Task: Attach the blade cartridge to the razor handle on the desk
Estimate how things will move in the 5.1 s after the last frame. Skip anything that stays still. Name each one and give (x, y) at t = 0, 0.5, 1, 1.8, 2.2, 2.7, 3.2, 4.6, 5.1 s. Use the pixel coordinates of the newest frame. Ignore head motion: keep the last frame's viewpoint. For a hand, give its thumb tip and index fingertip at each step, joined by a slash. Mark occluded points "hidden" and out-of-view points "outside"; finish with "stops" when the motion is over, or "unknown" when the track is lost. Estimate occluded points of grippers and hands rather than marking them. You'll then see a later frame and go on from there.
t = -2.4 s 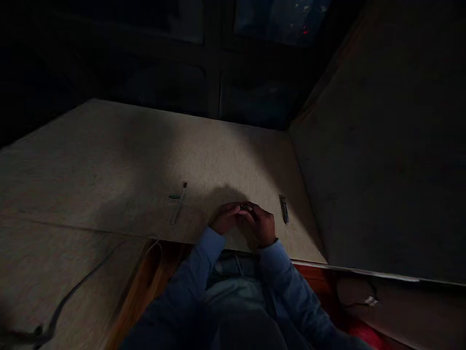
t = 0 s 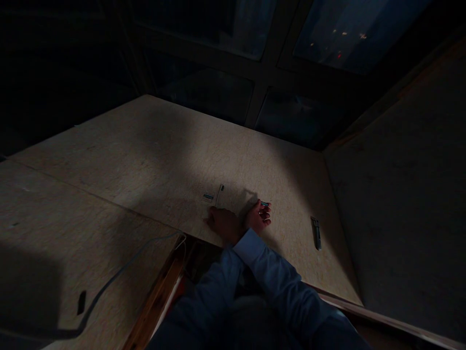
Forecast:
white toothbrush with dark bristles: (216, 200) (234, 196) (283, 209) (315, 235) (300, 235) (297, 238) (295, 231) (284, 223) (285, 222)
dark razor blade cartridge: hidden hidden (269, 205) (271, 210) (274, 212) (279, 215) (272, 213) stops
right hand: (225, 205)/(221, 205) (226, 205)/(226, 202) (276, 225)/(270, 214) (303, 239)/(285, 251) (295, 239)/(279, 249) (288, 242)/(276, 249) (288, 237)/(279, 246) (279, 234)/(272, 241) (280, 236)/(275, 242)

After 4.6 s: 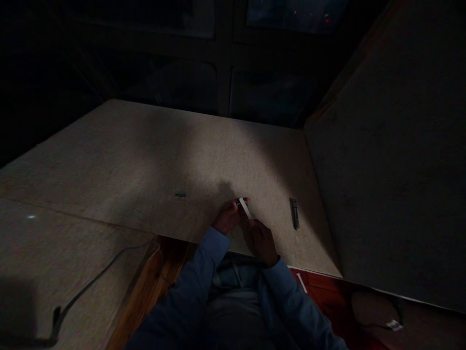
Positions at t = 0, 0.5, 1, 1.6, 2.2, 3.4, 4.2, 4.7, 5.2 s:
white toothbrush with dark bristles: (248, 212) (248, 210) (252, 210) (253, 210) (247, 211) (267, 211) (268, 207) (265, 205) (262, 208)
dark razor blade cartridge: (239, 202) (239, 202) (241, 202) (241, 202) (239, 201) (251, 206) (254, 210) (251, 211) (249, 213)
left hand: (239, 202)/(245, 202) (237, 202)/(243, 201) (237, 203)/(244, 201) (237, 203)/(245, 201) (236, 202)/(244, 200) (249, 209)/(253, 206) (246, 207)/(252, 209) (242, 211)/(248, 211) (241, 214)/(247, 213)
right hand: (249, 223)/(244, 230) (250, 225)/(247, 231) (255, 221)/(251, 231) (257, 220)/(252, 230) (253, 221)/(250, 231) (259, 221)/(258, 217) (254, 214)/(254, 211) (250, 215)/(250, 211) (248, 219)/(249, 214)

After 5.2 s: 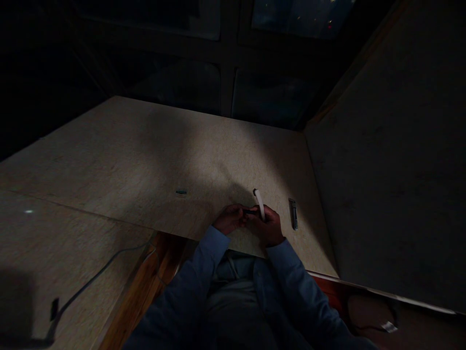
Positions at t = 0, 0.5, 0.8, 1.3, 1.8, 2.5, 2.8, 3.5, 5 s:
white toothbrush with dark bristles: (261, 206) (259, 210) (258, 213) (256, 211) (250, 218) (253, 217) (246, 221) (253, 216) (312, 218)
right hand: (248, 217)/(249, 212) (246, 219)/(246, 214) (245, 220)/(244, 212) (258, 221)/(250, 223) (256, 226)/(252, 242) (259, 225)/(256, 241) (253, 230)/(250, 246) (259, 226)/(257, 239) (314, 229)/(308, 221)

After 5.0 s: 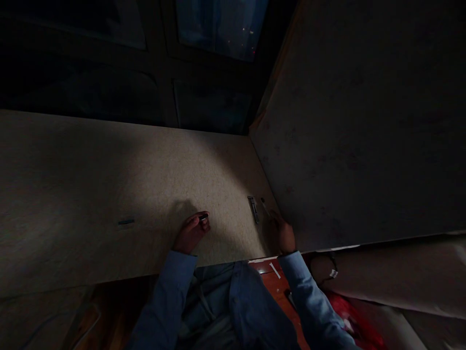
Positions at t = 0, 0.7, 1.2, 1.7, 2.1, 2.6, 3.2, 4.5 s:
white toothbrush with dark bristles: (269, 210) (260, 211) (261, 211) (260, 217) (259, 205) (260, 200) (260, 201) (261, 215)
dark razor blade cartridge: (203, 219) (208, 224) (212, 225) (253, 222) (279, 221) hidden hidden (279, 231)
left hand: (199, 219)/(206, 214) (206, 222)/(210, 217) (211, 226)/(213, 218) (258, 231)/(250, 216) (282, 228)/(285, 218) (282, 227)/(277, 225) (280, 225)/(274, 221) (275, 225)/(271, 234)
right hand: (271, 219)/(266, 213) (262, 218)/(263, 215) (264, 218)/(263, 215) (268, 242)/(263, 237) (261, 243)/(259, 247) (260, 243)/(259, 246) (260, 243)/(260, 248) (282, 235)/(277, 230)

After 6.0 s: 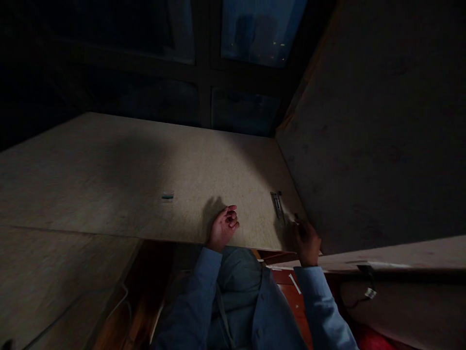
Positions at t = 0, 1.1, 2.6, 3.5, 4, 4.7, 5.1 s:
razor blade cartridge with green strip: (167, 196) (182, 202) (255, 217) (296, 237) (293, 235) (286, 231) (269, 217)
black and silver razor handle: (277, 205) (277, 205) (277, 205) (277, 204) (277, 203) (263, 210) (230, 212)
left hand: (229, 207)/(235, 208) (186, 207)/(181, 193) (257, 223)/(256, 212) (301, 207)/(298, 201) (279, 198)/(275, 195) (265, 207)/(262, 207) (231, 210)/(233, 209)
right hand: (294, 223)/(293, 220) (257, 234)/(255, 231) (261, 218)/(259, 219) (299, 240)/(296, 243) (294, 238)/(293, 241) (288, 235)/(287, 238) (270, 220)/(270, 221)

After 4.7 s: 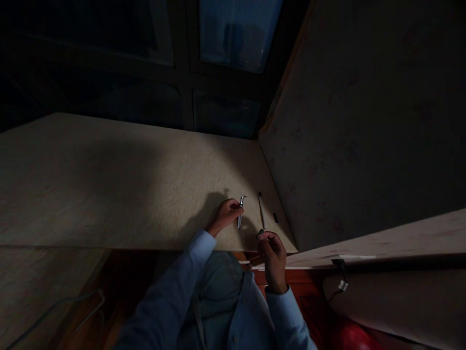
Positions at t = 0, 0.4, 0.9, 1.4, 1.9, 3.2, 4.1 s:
razor blade cartridge with green strip: (261, 232) (244, 219) (233, 210) (224, 211) (221, 213) (225, 209) (214, 206)
black and silver razor handle: (240, 212) (206, 216) (206, 221) (205, 215) (206, 215) (205, 218) (207, 220)
left hand: (242, 210)/(240, 209) (206, 214)/(209, 213) (208, 217)/(211, 217) (211, 215)/(217, 216) (217, 215)/(218, 217) (202, 205)/(217, 214) (204, 210)/(213, 220)
right hand: (261, 237)/(262, 239) (244, 222)/(245, 223) (233, 212)/(237, 207) (223, 215)/(225, 207) (220, 218)/(220, 209) (221, 217)/(227, 204) (218, 211)/(214, 200)

